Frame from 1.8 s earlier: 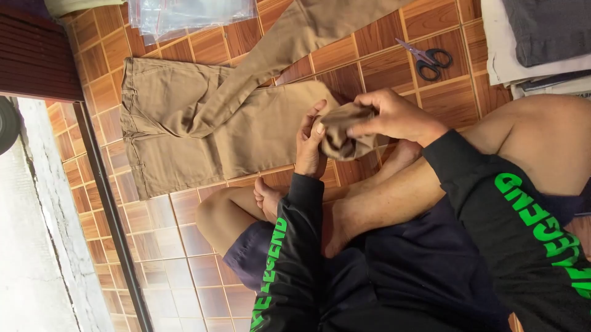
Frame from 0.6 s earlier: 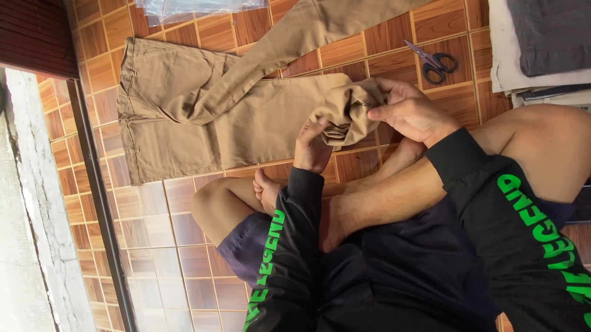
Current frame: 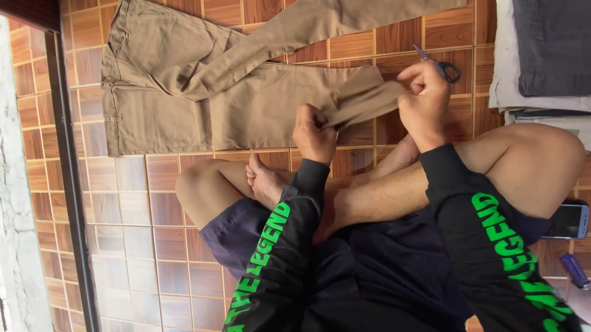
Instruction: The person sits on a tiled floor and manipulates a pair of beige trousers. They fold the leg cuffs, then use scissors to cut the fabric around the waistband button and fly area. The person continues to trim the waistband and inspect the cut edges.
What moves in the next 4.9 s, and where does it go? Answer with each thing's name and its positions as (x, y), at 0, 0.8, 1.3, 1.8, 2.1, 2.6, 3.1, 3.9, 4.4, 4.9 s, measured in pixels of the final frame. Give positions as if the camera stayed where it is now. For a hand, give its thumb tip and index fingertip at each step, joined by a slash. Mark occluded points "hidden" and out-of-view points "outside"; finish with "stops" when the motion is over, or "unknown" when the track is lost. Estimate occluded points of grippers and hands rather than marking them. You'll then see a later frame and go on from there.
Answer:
beige trousers: (242, 94) (239, 97) (246, 95) (243, 94) (244, 97) (243, 95) (242, 94) (209, 84) (207, 69) (207, 62)
left hand: (324, 125)/(321, 121) (352, 125)/(336, 116) (390, 159)/(373, 151) (366, 100)/(351, 96) (366, 99)/(347, 95) (326, 125)/(324, 94) (315, 150)/(301, 90) (234, 80)/(237, 81) (204, 42)/(177, 3) (332, 103)/(321, 113)
right hand: (407, 97)/(399, 79) (394, 85)/(399, 78) (414, 77)/(404, 67) (408, 72)/(405, 60) (380, 86)/(388, 70) (404, 76)/(411, 73) (437, 90)/(459, 22) (435, 86)/(427, 47) (390, 85)/(387, 72) (375, 110)/(379, 89)

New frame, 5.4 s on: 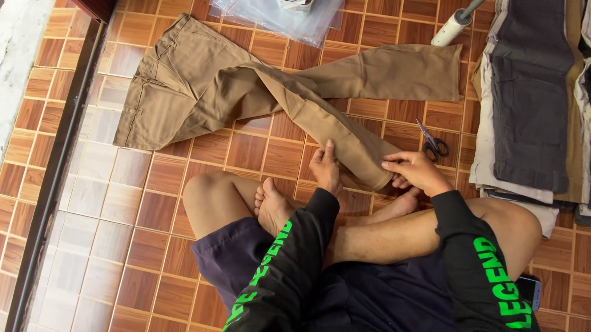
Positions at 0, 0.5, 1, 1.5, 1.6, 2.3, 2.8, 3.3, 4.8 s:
left hand: (329, 141)/(334, 149) (339, 145)/(327, 148) (299, 150)/(307, 149) (296, 150)/(306, 151) (292, 152)/(305, 160) (346, 150)/(347, 150) (350, 155)/(345, 155) (348, 155)/(345, 153) (358, 162)/(351, 165)
right hand: (385, 166)/(387, 160) (355, 161)/(363, 144) (367, 158)/(369, 157) (370, 159)/(372, 160) (370, 158)/(372, 159) (366, 161)/(367, 157) (368, 153)/(369, 152) (367, 152)/(366, 141) (378, 158)/(375, 154)

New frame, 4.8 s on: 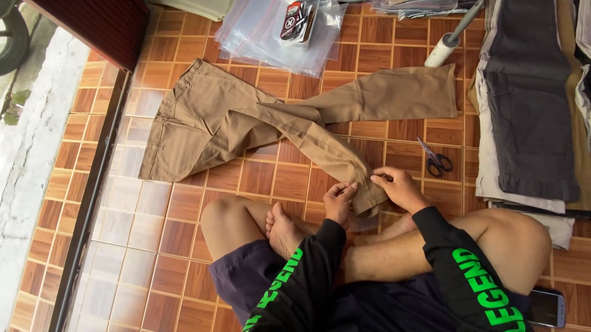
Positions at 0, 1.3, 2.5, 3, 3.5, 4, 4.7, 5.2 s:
beige trousers: (270, 120) (265, 125) (263, 126) (264, 125) (267, 125) (266, 128) (265, 129) (268, 136)
left hand: (358, 183)/(352, 186) (358, 179)/(351, 180) (357, 170)/(350, 176) (364, 174)/(357, 180) (346, 165)/(345, 169) (347, 164)/(343, 172) (355, 172)/(348, 177) (356, 167)/(349, 166)
right hand: (376, 179)/(373, 174) (368, 179)/(369, 174) (359, 173)/(363, 171) (366, 163)/(367, 165) (369, 163)/(370, 162) (374, 158)/(374, 155) (374, 157)/(374, 154) (389, 151)/(395, 147)

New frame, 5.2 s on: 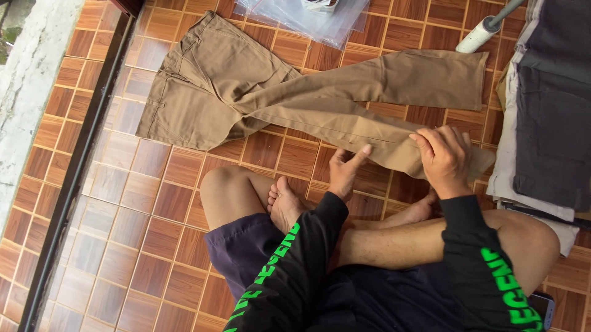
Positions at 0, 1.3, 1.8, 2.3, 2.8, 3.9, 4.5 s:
beige trousers: (279, 101) (266, 113) (264, 114) (266, 114) (267, 113) (250, 99) (263, 104)
left hand: (370, 148)/(361, 146) (347, 159)/(341, 162) (318, 147)/(321, 153) (312, 150)/(319, 153) (317, 154)/(320, 152) (241, 91)/(237, 97) (267, 127)/(258, 121)
right hand: (412, 135)/(418, 131) (367, 133)/(367, 135) (323, 140)/(327, 138) (331, 130)/(330, 130) (302, 121)/(304, 120) (281, 108)/(281, 113) (284, 102)/(285, 103)

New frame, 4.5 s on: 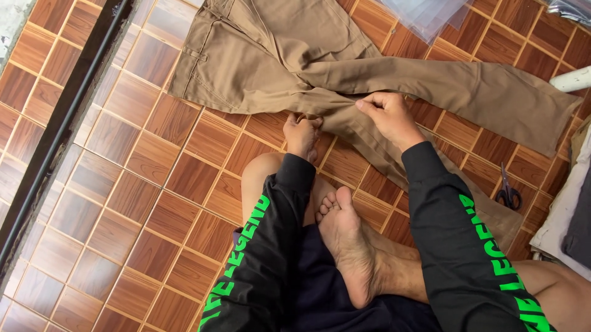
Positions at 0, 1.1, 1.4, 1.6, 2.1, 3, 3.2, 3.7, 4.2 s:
beige trousers: (325, 97) (326, 88) (330, 94) (330, 99) (357, 110) (372, 116) (364, 118) (340, 102) (334, 106)
left hand: (319, 122)/(306, 111) (330, 108)/(295, 105) (288, 101)/(284, 100) (285, 85)/(273, 105) (254, 111)/(231, 99) (283, 102)/(271, 102) (358, 153)/(355, 124) (390, 150)/(384, 154) (394, 162)/(394, 159)
right hand: (360, 105)/(359, 106) (346, 81)/(347, 83) (366, 86)/(369, 89) (430, 136)/(432, 135) (520, 174)/(534, 177) (538, 214)/(534, 215) (507, 222)/(502, 212) (470, 214)/(476, 198) (408, 173)/(418, 161)

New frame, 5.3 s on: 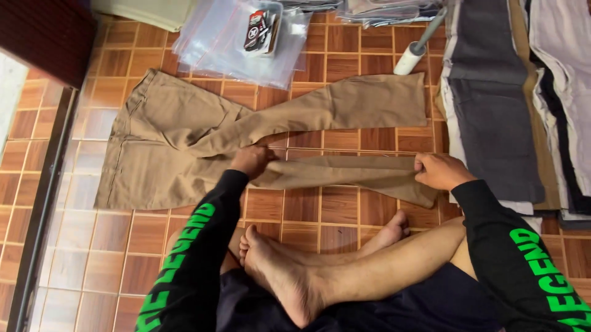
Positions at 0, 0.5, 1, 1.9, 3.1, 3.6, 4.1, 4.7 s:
beige trousers: (249, 148) (252, 142) (244, 133) (253, 138) (251, 141) (256, 139) (250, 143) (246, 142)
left hand: (271, 157)/(266, 160) (239, 149)/(205, 150) (347, 184)/(350, 187) (343, 182)/(351, 182) (354, 184)/(341, 186) (354, 183)/(343, 183) (334, 173)/(322, 169) (329, 169)/(324, 178)
right hand: (419, 174)/(420, 171) (381, 185)/(376, 181) (373, 190)/(369, 177) (362, 188)/(366, 179) (372, 185)/(369, 171) (349, 165)/(354, 158) (361, 173)/(357, 158) (329, 164)/(335, 149)

